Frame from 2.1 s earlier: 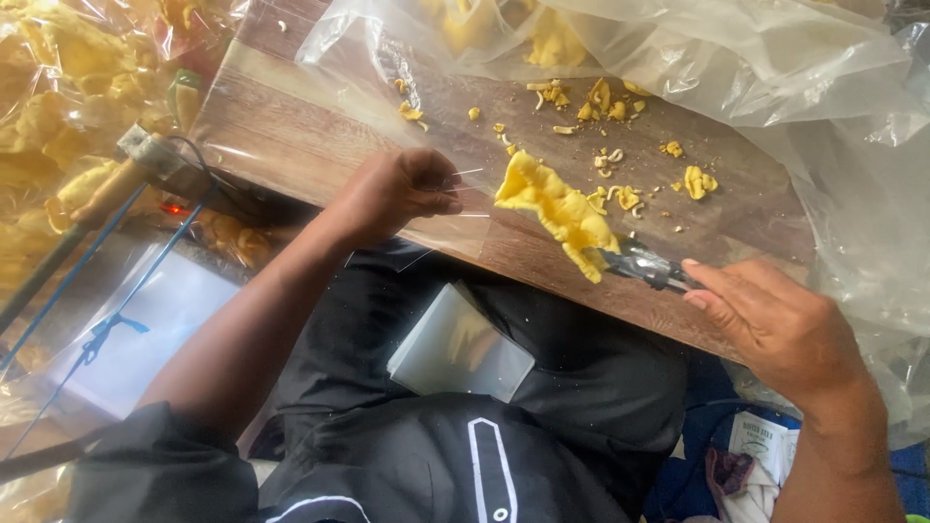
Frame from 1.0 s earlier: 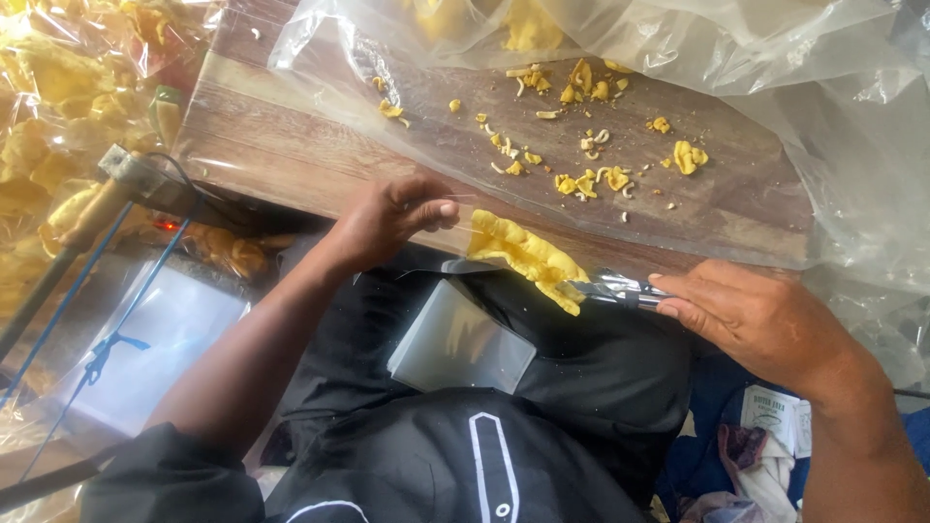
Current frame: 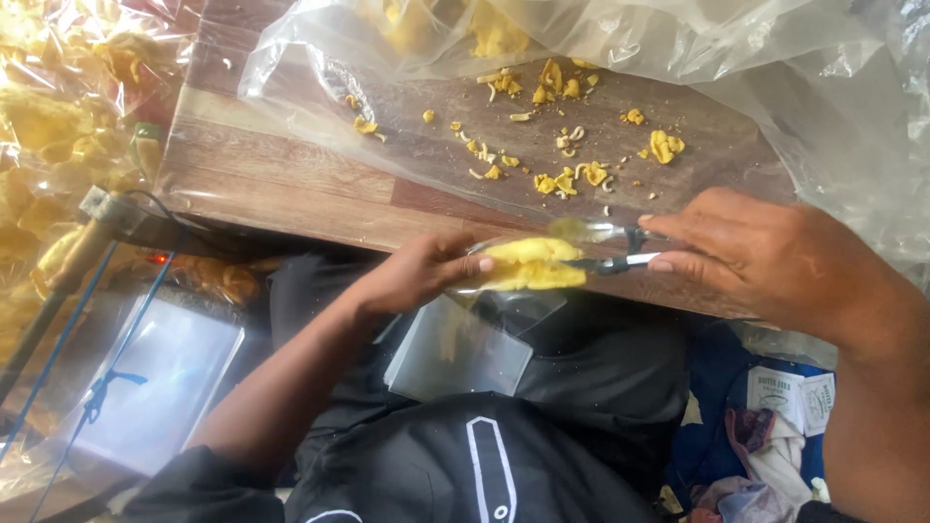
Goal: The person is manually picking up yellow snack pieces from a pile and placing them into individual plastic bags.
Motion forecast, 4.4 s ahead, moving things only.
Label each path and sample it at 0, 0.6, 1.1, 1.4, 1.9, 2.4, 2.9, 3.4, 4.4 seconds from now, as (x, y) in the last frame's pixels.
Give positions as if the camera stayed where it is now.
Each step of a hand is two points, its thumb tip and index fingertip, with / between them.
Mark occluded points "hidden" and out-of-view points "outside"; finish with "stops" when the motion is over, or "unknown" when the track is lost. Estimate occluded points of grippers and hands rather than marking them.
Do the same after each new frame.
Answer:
metal tongs: (618, 247) (578, 188) (606, 207) (587, 211) (566, 111) (552, 100) (656, 197) (713, 141) hidden
small clear plastic bag: (501, 283) (490, 237) (479, 296) (489, 288) (450, 300) (445, 281) (476, 262) (441, 236) (436, 241)
long yellow cracker: (526, 264) (494, 218) (472, 292) (490, 292) (437, 309) (435, 286) (467, 255) (434, 229) (428, 240)
broad speckled yellow cracker: (498, 29) (498, 29) (498, 29) (498, 29) (498, 29) (504, 38) (601, 139) (720, 99) (720, 99)
left hand: (487, 267)/(499, 260) (457, 232)/(475, 213) (456, 236)/(480, 230) (461, 275)/(478, 228) (432, 285)/(438, 266) (424, 274)/(432, 256) (462, 285)/(458, 252) (439, 254)/(435, 228) (429, 262)/(429, 240)
right hand: (665, 267)/(654, 224) (637, 227)/(630, 198) (585, 253)/(560, 229) (540, 243)/(530, 248) (567, 132)/(585, 141) (569, 124)/(576, 125) (684, 219)/(691, 200) (720, 169)/(735, 158) (671, 12)/(675, 34)

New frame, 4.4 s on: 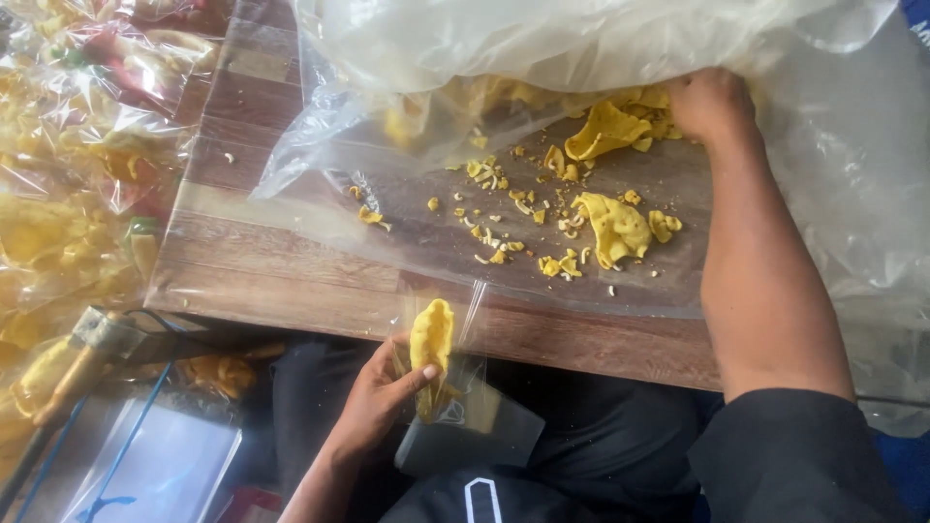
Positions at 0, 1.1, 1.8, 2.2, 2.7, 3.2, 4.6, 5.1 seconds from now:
metal tongs: hidden (631, 328) (579, 208) (622, 187) (620, 216) (602, 225) (651, 367) (631, 387)
small clear plastic bag: (439, 346) (454, 368) (463, 380) (447, 355) (450, 357) (450, 359) (434, 386) (434, 412)
long yellow cracker: (430, 346) (442, 368) (454, 377) (446, 347) (445, 357) (448, 354) (434, 383) (439, 404)
small folded yellow cracker: hidden (541, 203) (536, 207) (547, 185) (547, 185) (546, 176) (518, 367) (517, 400)
left hand: (432, 373)/(432, 343) (443, 393)/(445, 366) (466, 408)/(452, 370) (463, 383)/(441, 350) (460, 385)/(441, 358) (463, 384)/(438, 359) (403, 419)/(419, 341) (403, 432)/(433, 363)
right hand: (668, 95)/(674, 112) (680, 319)/(667, 303) (600, 221)/(611, 208) (642, 207)/(649, 199) (651, 235)/(656, 240) (615, 241)/(623, 231) (702, 388)/(697, 335) (687, 407)/(674, 354)

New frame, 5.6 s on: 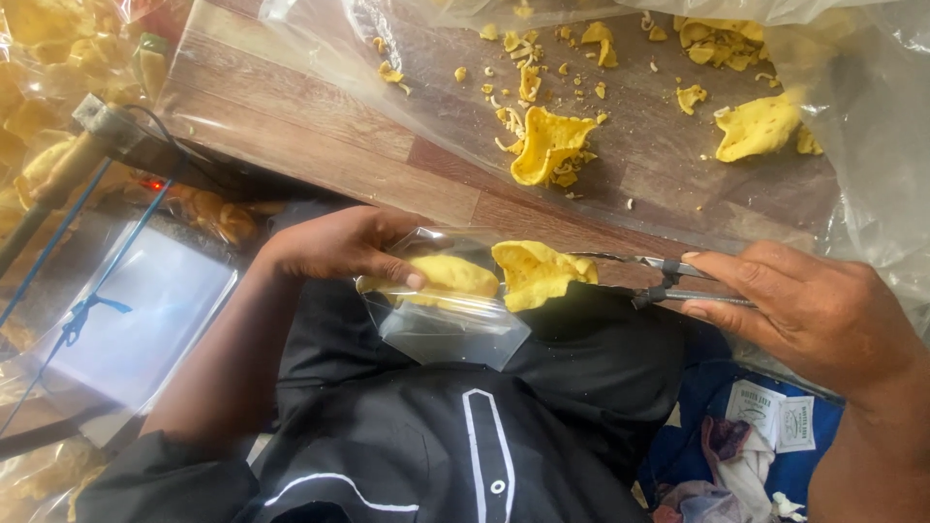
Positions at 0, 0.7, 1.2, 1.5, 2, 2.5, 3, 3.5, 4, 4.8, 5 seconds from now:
metal tongs: (654, 280) (640, 280) (612, 258) (677, 186) (641, 194) (641, 194) (641, 194) (641, 194) (641, 194) hidden hidden
small clear plastic bag: (440, 279) (469, 293) (486, 274) (470, 229) (501, 245) (502, 247) (480, 246) (438, 237) (278, 257) outside outside
long yellow cracker: (448, 278) (459, 294) (483, 291) (460, 233) (488, 241) (483, 246) (461, 255) (424, 246) (259, 268) outside outside
small folded yellow cracker: (541, 273) (533, 271) (492, 253) (473, 213) (523, 238) (521, 247) (498, 241) (457, 224) (304, 238) (38, 326) (35, 335)
left hand: (413, 285)/(442, 244) (426, 313)/(477, 256) (461, 305)/(497, 242) (465, 252)/(481, 199) (527, 269)/(502, 214) (502, 228)/(490, 200) (454, 200)/(456, 190) (379, 195)/(406, 188) (154, 244)/(179, 224) outside outside
right hand: (700, 312)/(700, 257) (684, 302)/(682, 257) (669, 273)/(676, 223) (698, 217)/(715, 181) (523, 230)/(528, 204) (539, 225)/(550, 189) (549, 216)/(542, 202) (509, 180)/(501, 185) (341, 179)/(353, 184) (36, 291)/(14, 282) (5, 288)/outside

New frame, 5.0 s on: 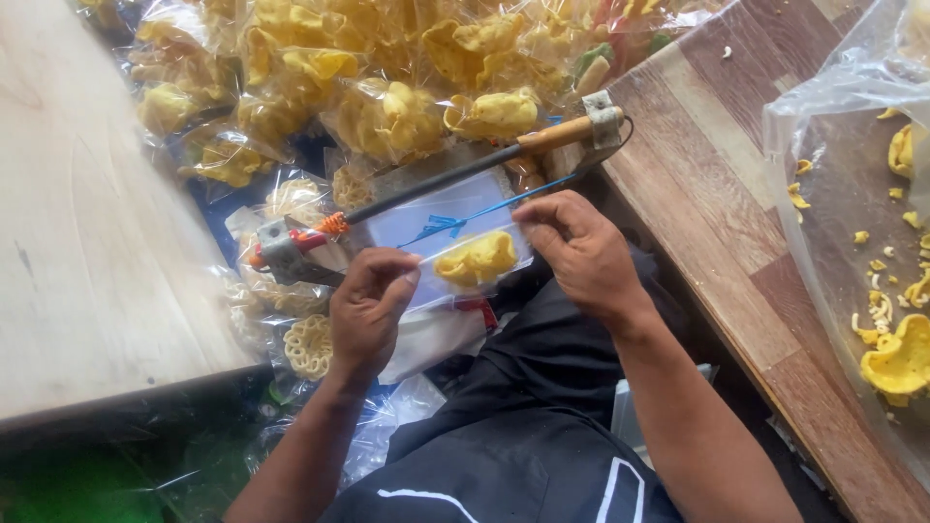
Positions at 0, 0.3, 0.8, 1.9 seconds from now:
small clear plastic bag: (474, 259) (458, 249) (458, 240) (461, 240)
long yellow cracker: (459, 264) (451, 252) (451, 244) (453, 243)
small folded yellow cracker: (491, 254) (476, 231) (475, 222) (479, 221)
left hand: (414, 273)/(412, 258) (384, 238)/(372, 233) (386, 225)/(371, 230) (385, 221)/(372, 225)
right hand: (520, 223)/(516, 211) (500, 177)/(523, 175) (502, 166)/(528, 169) (509, 165)/(534, 172)

